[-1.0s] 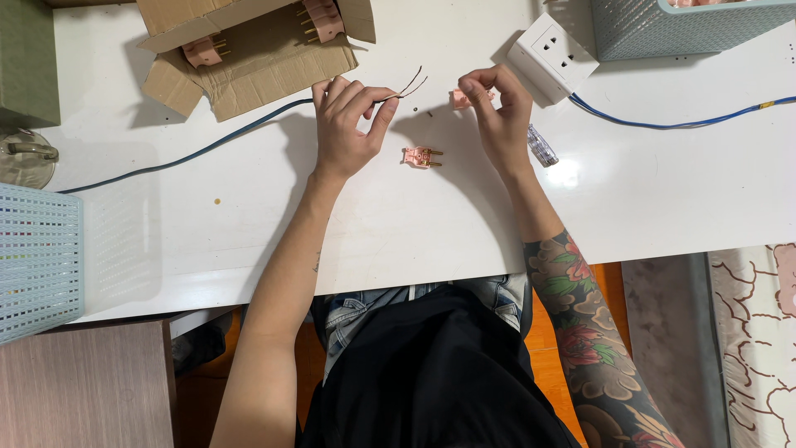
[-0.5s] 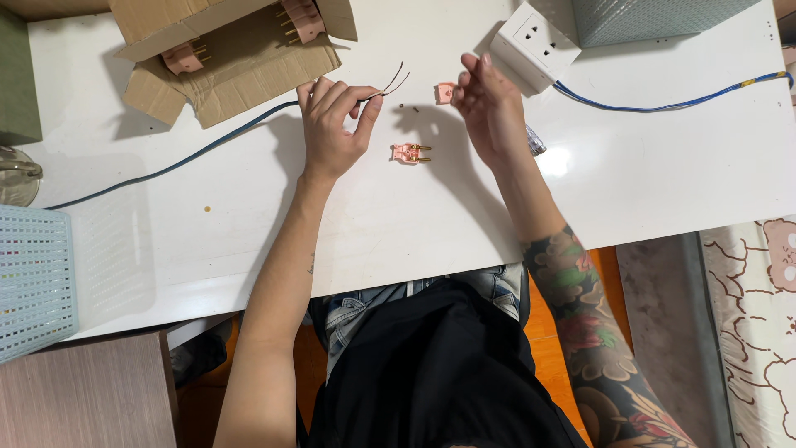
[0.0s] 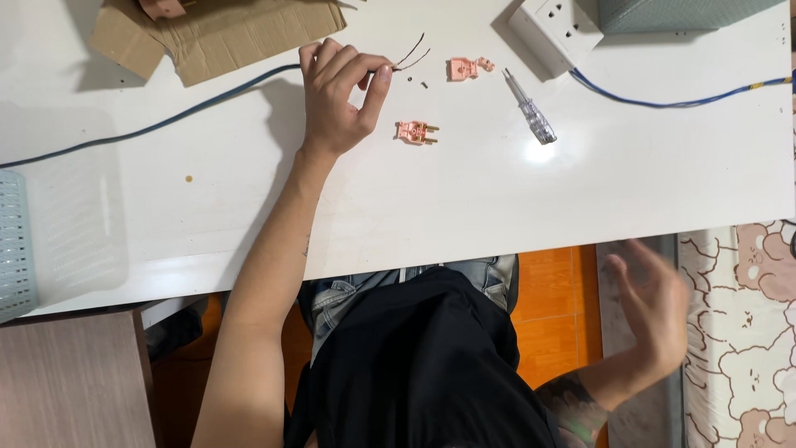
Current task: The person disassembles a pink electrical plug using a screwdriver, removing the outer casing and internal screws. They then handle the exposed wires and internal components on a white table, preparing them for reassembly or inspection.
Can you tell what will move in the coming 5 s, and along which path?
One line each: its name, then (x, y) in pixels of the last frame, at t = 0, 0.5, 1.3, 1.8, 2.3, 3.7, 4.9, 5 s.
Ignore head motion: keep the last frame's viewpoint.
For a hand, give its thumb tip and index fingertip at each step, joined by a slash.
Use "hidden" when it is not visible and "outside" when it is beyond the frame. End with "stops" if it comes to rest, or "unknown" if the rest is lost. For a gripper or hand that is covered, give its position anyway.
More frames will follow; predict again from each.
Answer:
pink plug body with prongs: (413, 132) (413, 132) (413, 132) (413, 132) (413, 132) (420, 125) (419, 116) (419, 116)
brass plug pin: (430, 128) (430, 128) (430, 128) (430, 128) (430, 128) (435, 119) (427, 92) (428, 94)
left hand: (383, 67)/(388, 79) (401, 75)/(408, 78) (398, 73)/(399, 82) (395, 70)/(395, 78) (398, 65)/(398, 75) (425, 129)/(411, 96) (422, 96)/(413, 98) (422, 98)/(414, 98)
right hand: (609, 258)/(629, 238) (447, 83)/(454, 46) (442, 61)/(449, 68) (442, 58)/(449, 76) (445, 53)/(445, 68) (434, 122)/(441, 117) (423, 101)/(424, 90) (423, 99)/(425, 91)

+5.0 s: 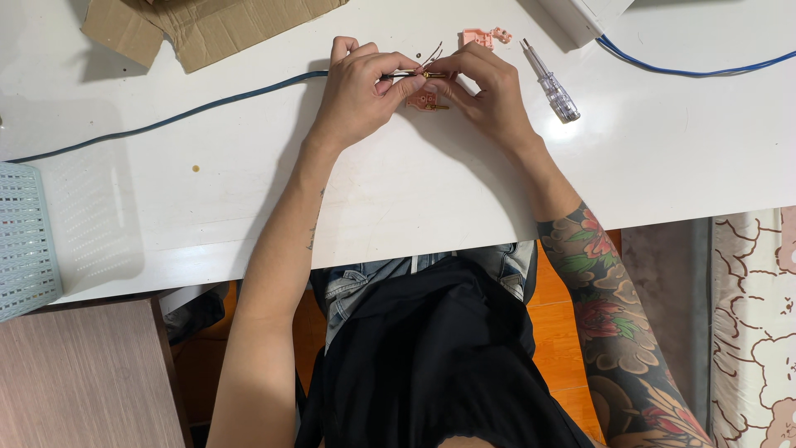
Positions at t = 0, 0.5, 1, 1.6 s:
brass plug pin: (433, 75) (428, 74) (451, 54) (446, 64)
left hand: (427, 79)/(419, 79) (416, 69)/(416, 83) (416, 72)/(417, 86) (422, 79)/(422, 96)
right hand: (429, 80)/(431, 71) (433, 72)/(428, 71) (453, 52)/(453, 50) (446, 63)/(446, 61)

